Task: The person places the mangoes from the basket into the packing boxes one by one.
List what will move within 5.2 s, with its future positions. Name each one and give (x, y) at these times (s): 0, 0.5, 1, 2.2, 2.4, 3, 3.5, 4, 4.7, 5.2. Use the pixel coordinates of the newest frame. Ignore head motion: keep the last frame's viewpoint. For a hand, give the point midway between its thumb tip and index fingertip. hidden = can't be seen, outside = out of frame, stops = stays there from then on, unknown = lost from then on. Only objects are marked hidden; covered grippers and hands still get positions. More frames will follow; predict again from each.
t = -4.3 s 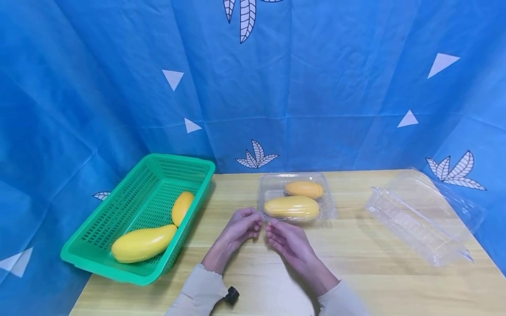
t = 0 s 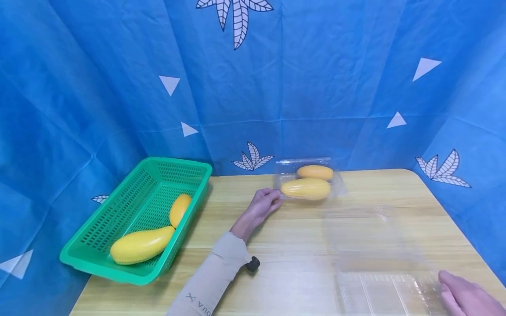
closed clear plastic box of two mangoes: (309, 180) (327, 181) (347, 184) (367, 184) stops
clear plastic clamshell box: (376, 269) (363, 270) (354, 274) (322, 269) (310, 264) (295, 241) (288, 231) (284, 221) (279, 217) (279, 218)
left hand: (278, 195) (297, 200) (314, 202) (305, 185) (287, 178) (234, 162) (176, 170) (154, 221) (146, 241) (147, 237)
right hand: (443, 289) (424, 290) (417, 294) (378, 289) (363, 281) (333, 253) (327, 236) (319, 224) (317, 218) (317, 217)

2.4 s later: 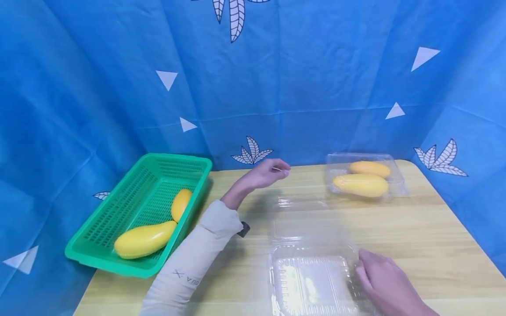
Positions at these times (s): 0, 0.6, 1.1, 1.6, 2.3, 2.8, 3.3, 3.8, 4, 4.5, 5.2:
clear plastic clamshell box: (310, 255) (295, 234) (288, 223) (285, 214) (279, 211) stops
large yellow mango: (144, 241) (144, 241) (144, 241) (144, 241) (143, 241) (143, 237) (134, 223) (147, 200) (161, 196) (195, 182) (222, 171)
left hand: (287, 172) (233, 158) (176, 166) (156, 217) (149, 236) (150, 232) (149, 215) (161, 183) (173, 180) (198, 164) (209, 162)
right hand: (361, 271) (332, 245) (326, 228) (319, 216) (316, 210) stops

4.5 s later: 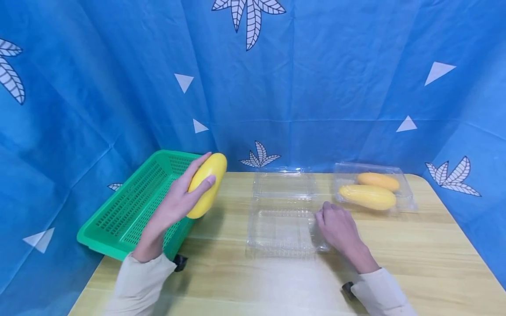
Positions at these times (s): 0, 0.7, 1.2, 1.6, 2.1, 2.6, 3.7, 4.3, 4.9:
large yellow mango: (206, 184) (230, 175) (234, 177) (233, 176) (244, 187) (254, 191) (275, 207) (287, 220) (288, 229)
left hand: (208, 165) (218, 163) (223, 166) (223, 165) (236, 171) (246, 181) (270, 202) (280, 217) (278, 223)

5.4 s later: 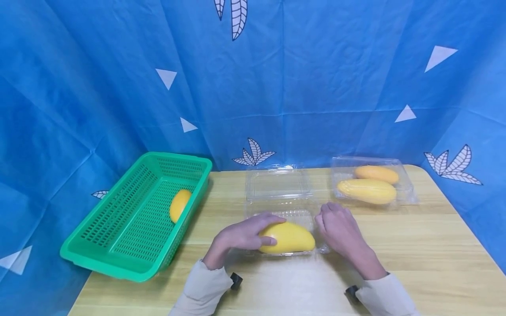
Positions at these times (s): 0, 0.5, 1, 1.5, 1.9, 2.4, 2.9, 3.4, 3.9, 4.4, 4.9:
small orange mango: (179, 205) (179, 205) (179, 205) (179, 205) (179, 205) (179, 205) (181, 208) (173, 204) (171, 186) (187, 178) (206, 179)
left hand: (278, 233) (278, 232) (274, 219) (208, 170) (182, 174) (182, 187) (186, 200) (177, 192) (174, 168) (185, 158) (199, 157)

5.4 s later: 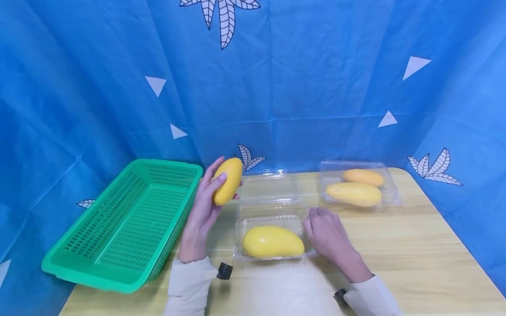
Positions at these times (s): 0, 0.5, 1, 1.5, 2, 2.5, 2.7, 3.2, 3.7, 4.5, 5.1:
small orange mango: (227, 182) (238, 182) (251, 186) (261, 192) (275, 208) (281, 216) stops
left hand: (221, 167) (229, 171) (247, 178) (259, 186) (277, 205) (278, 212) (278, 213) (270, 213) (261, 208) (230, 191) (237, 192)

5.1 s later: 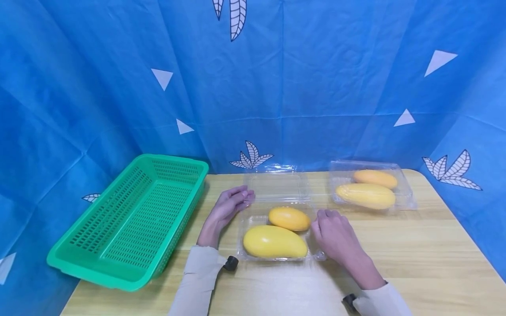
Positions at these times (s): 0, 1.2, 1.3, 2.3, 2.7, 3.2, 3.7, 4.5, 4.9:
clear plastic clamshell box: (277, 219) (279, 219) (280, 220) (279, 229) (280, 230) (280, 231) (280, 231) (275, 228) (274, 226)
left hand: (244, 190) (241, 192) (241, 193) (242, 207) (242, 205) (246, 207) (245, 207) (300, 277) (310, 275)
right hand: (317, 225) (316, 226) (316, 226) (313, 222) (317, 225) (321, 238) (323, 257) (318, 250) (315, 246)

